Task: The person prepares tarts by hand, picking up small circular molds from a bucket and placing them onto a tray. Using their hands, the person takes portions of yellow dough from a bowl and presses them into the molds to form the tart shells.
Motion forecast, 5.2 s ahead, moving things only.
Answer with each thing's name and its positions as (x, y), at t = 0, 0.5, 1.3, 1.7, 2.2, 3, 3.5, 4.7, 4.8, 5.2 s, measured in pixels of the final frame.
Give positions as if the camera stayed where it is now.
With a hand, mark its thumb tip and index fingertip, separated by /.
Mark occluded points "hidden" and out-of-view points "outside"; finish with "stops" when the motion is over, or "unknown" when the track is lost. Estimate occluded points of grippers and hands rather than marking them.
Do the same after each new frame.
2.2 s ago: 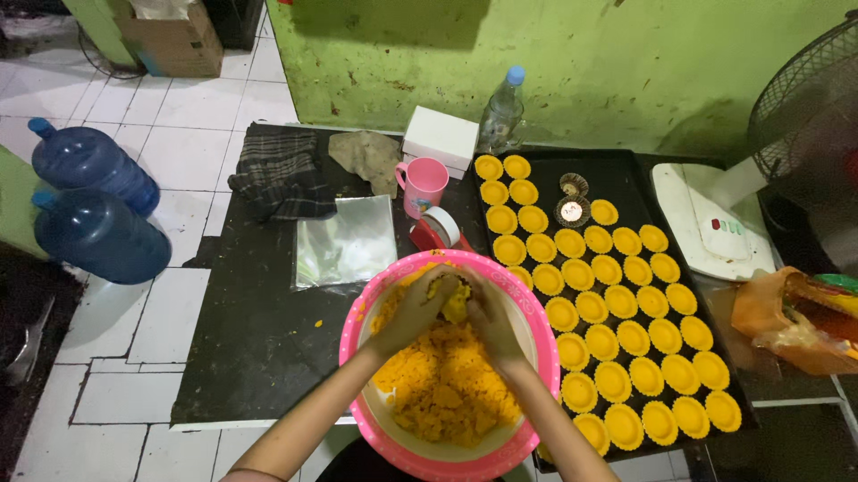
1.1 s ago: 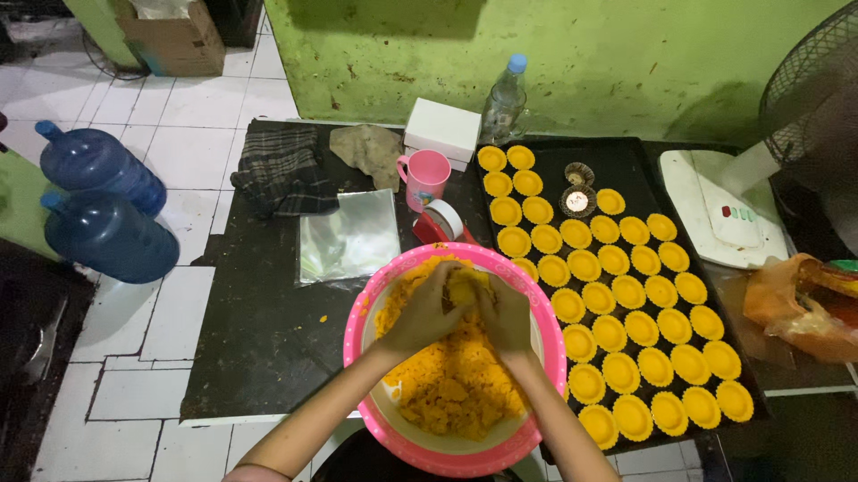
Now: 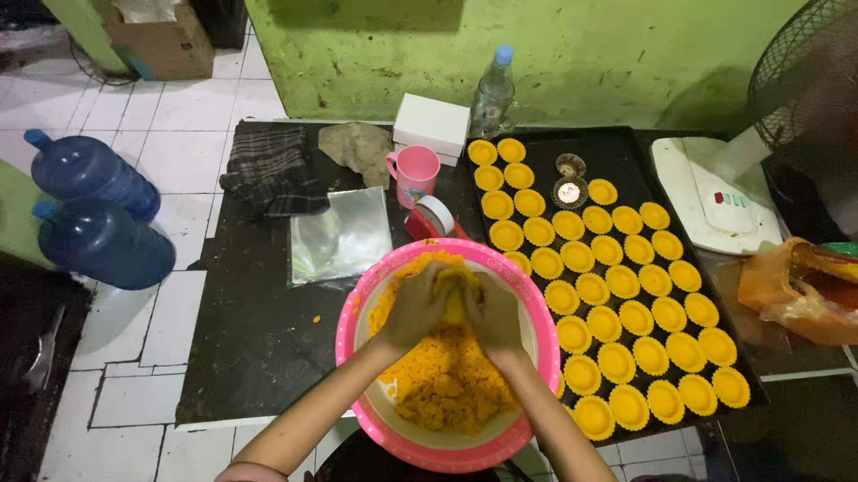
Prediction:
left hand: (454, 291)/(454, 278) (455, 292)/(452, 278) (448, 298)/(454, 271) (448, 300)/(459, 265) (449, 298)/(460, 260) (454, 304)/(466, 253) (461, 298)/(459, 286) (435, 272)/(450, 278) (436, 274)/(450, 279) (442, 284)/(455, 289)
right hand: (460, 295)/(467, 289) (457, 296)/(468, 294) (460, 295)/(468, 288) (460, 294)/(469, 284) (459, 297)/(471, 283) (463, 295)/(475, 277) (447, 317)/(459, 265) (436, 316)/(451, 281) (445, 313)/(452, 282) (459, 292)/(455, 292)

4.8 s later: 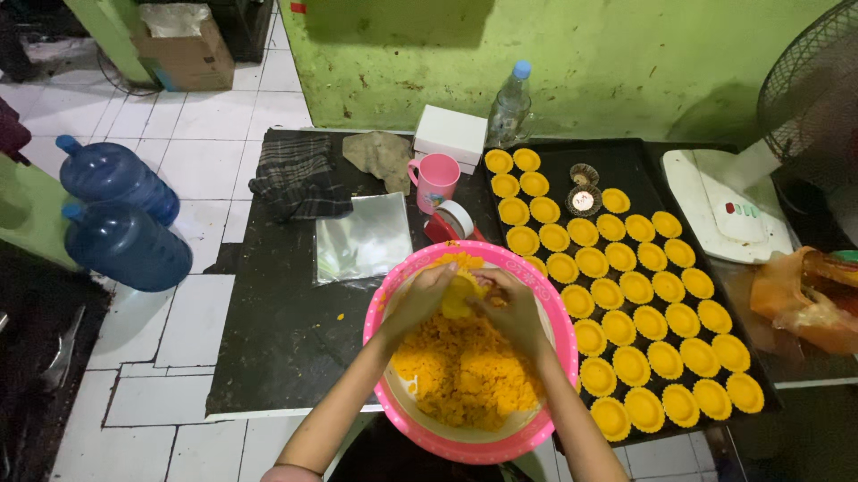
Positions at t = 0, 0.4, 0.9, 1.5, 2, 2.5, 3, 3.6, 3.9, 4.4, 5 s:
fluted tart mold lined with yellow dough: (460, 295) (462, 303) (468, 300) (463, 293) (459, 283) (463, 287) (468, 274) (459, 301) (445, 288) (449, 290) (458, 299)
left hand: (458, 272)/(470, 279) (462, 283)/(473, 290) (475, 290)/(482, 286) (465, 273)/(477, 277) (458, 272)/(462, 268) (466, 270)/(476, 280) (463, 245)/(467, 251) (463, 286)/(460, 280) (460, 289)/(446, 264) (450, 286)/(446, 264) (454, 299)/(456, 283)
right hand: (467, 309)/(474, 281) (481, 289)/(478, 290) (490, 283)/(484, 284) (472, 296)/(479, 281) (465, 290)/(474, 277) (487, 281)/(478, 281) (462, 302)/(473, 262) (492, 282)/(481, 293) (480, 292)/(472, 287) (460, 290)/(457, 274) (456, 297)/(462, 292)

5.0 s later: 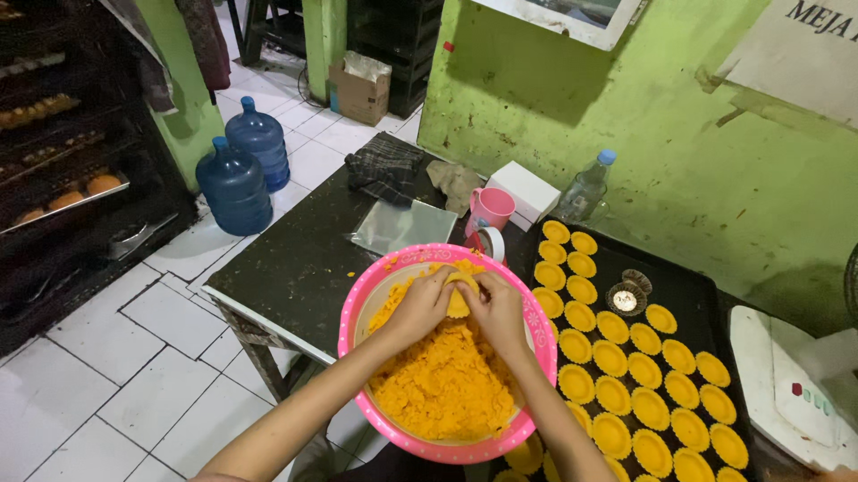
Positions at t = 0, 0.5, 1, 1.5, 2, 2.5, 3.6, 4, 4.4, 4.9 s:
left hand: (454, 288)/(464, 279) (450, 292)/(456, 279) (451, 297)/(459, 286) (450, 300)/(462, 283) (449, 299)/(458, 281) (452, 302)/(464, 284) (448, 302)/(463, 273) (449, 302)/(455, 270) (458, 311)/(463, 283) (448, 291)/(458, 284)

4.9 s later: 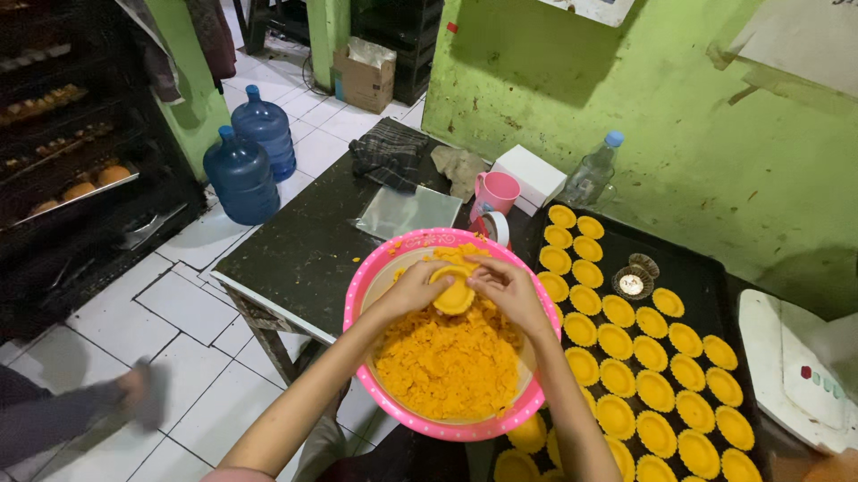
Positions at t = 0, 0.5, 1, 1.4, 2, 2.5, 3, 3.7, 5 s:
fluted tart mold lined with yellow dough: (452, 291) (457, 303) (459, 309) (452, 289) (453, 286) (457, 291) (451, 280) (459, 290) (454, 289)
left hand: (452, 275)/(463, 269) (464, 301)/(471, 286) (462, 307)/(467, 299) (464, 276)/(461, 273) (450, 263)/(460, 278) (457, 272)/(468, 278) (447, 258)/(456, 268) (459, 269)/(473, 282) (458, 284)/(468, 272)
right hand: (466, 291)/(466, 265) (464, 292)/(462, 283) (460, 289)/(460, 285) (482, 268)/(473, 269) (470, 281)/(469, 277) (475, 273)/(473, 286) (475, 276)/(467, 265) (483, 267)/(474, 288) (477, 286)/(472, 281)

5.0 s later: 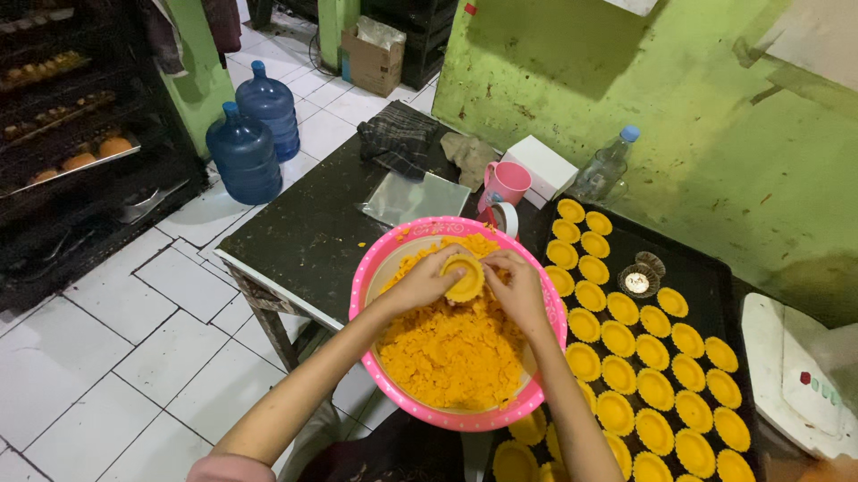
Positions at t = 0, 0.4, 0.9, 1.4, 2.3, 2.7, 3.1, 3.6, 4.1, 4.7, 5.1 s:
fluted tart mold lined with yellow dough: (461, 277) (468, 267) (697, 284) (715, 322) stops
fluted metal tart mold: (638, 281) (638, 281) (638, 281) (640, 280) (443, 253) (437, 243) (438, 245) (436, 249) (442, 257) (448, 263) (451, 260)
handful of yellow dough: hidden hidden hidden hidden hidden hidden (456, 390) (483, 349) (493, 293) (458, 258) (451, 253)
left hand: (465, 272)/(476, 261) (458, 242)/(467, 234) (451, 244)/(457, 235) (460, 245)/(467, 241) (426, 230)/(452, 244) (419, 224)/(443, 236) (421, 225)/(442, 239) (425, 226)/(441, 238) (435, 232)/(442, 247) (455, 235)/(461, 241) (456, 250)/(465, 243)
right hand: (484, 276)/(480, 270) (454, 301)/(466, 247) (671, 286)/(703, 264) (648, 282)/(660, 280) (476, 273)/(473, 263) (415, 382)/(412, 365) (441, 412)/(441, 399) (479, 349)/(464, 345) (490, 294)/(482, 273) (457, 271)/(459, 248) (472, 261)/(471, 244)

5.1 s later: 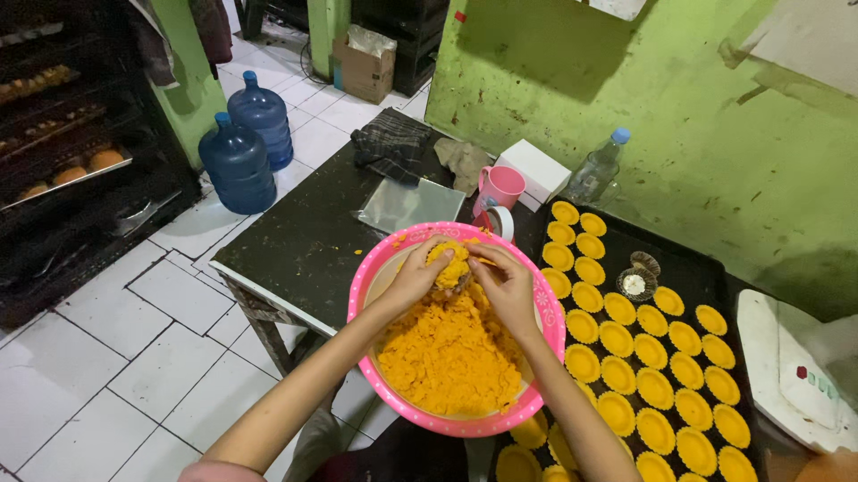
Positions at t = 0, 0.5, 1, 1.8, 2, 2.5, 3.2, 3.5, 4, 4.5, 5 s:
left hand: (454, 258)/(463, 251) (448, 247)/(459, 248) (451, 256)/(460, 252) (456, 260)/(461, 253) (465, 274)/(461, 251) (457, 272)/(461, 257) (462, 272)/(468, 263) (452, 275)/(463, 260) (451, 279)/(462, 261) stops
right hand: (471, 268)/(469, 252) (463, 278)/(462, 259) (464, 278)/(464, 273) (486, 278)/(479, 258) (487, 275)/(482, 256) (492, 274)/(483, 256) (467, 277)/(468, 264) (470, 277)/(465, 271) (468, 286)/(458, 276) (481, 275)/(480, 272) (493, 269)/(490, 262)

